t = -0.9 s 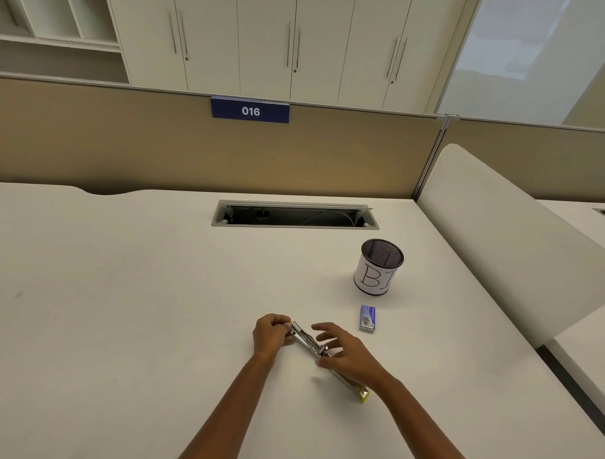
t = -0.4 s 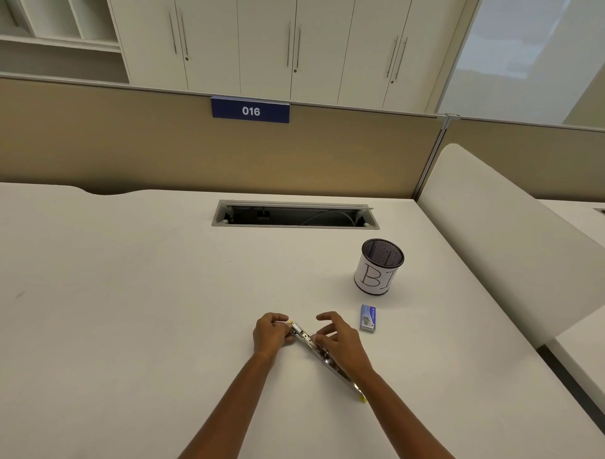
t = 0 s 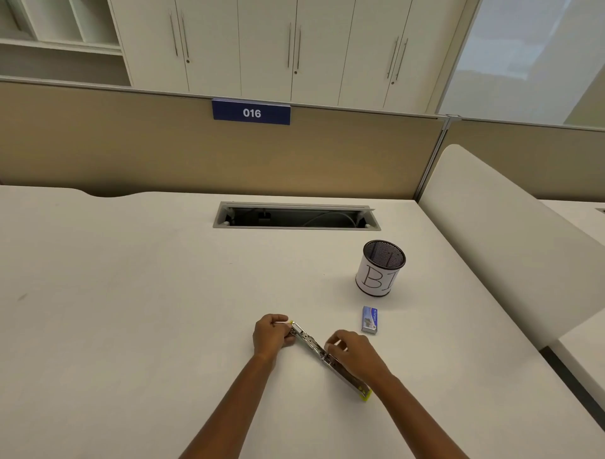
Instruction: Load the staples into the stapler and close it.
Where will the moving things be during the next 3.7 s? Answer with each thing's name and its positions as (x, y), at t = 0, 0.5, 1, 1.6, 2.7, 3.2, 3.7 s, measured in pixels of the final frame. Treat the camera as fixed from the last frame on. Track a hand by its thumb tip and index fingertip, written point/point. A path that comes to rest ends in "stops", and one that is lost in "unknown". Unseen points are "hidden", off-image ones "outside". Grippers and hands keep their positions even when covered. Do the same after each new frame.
yellow and silver stapler: (326, 358) (324, 352) (319, 343) (312, 323) (316, 337) (314, 333) (299, 310)
left hand: (285, 330)/(287, 320) (282, 323)/(281, 313) (276, 322)/(276, 312) (298, 319)/(296, 310) (314, 313)/(313, 304) (303, 303)/(303, 300) (274, 316)/(264, 295)
right hand: (326, 344)/(327, 346) (344, 369)/(356, 366) (346, 361)/(349, 355) (307, 333)/(310, 316) (312, 322)/(307, 328) (303, 320)/(311, 325) (293, 304)/(306, 309)

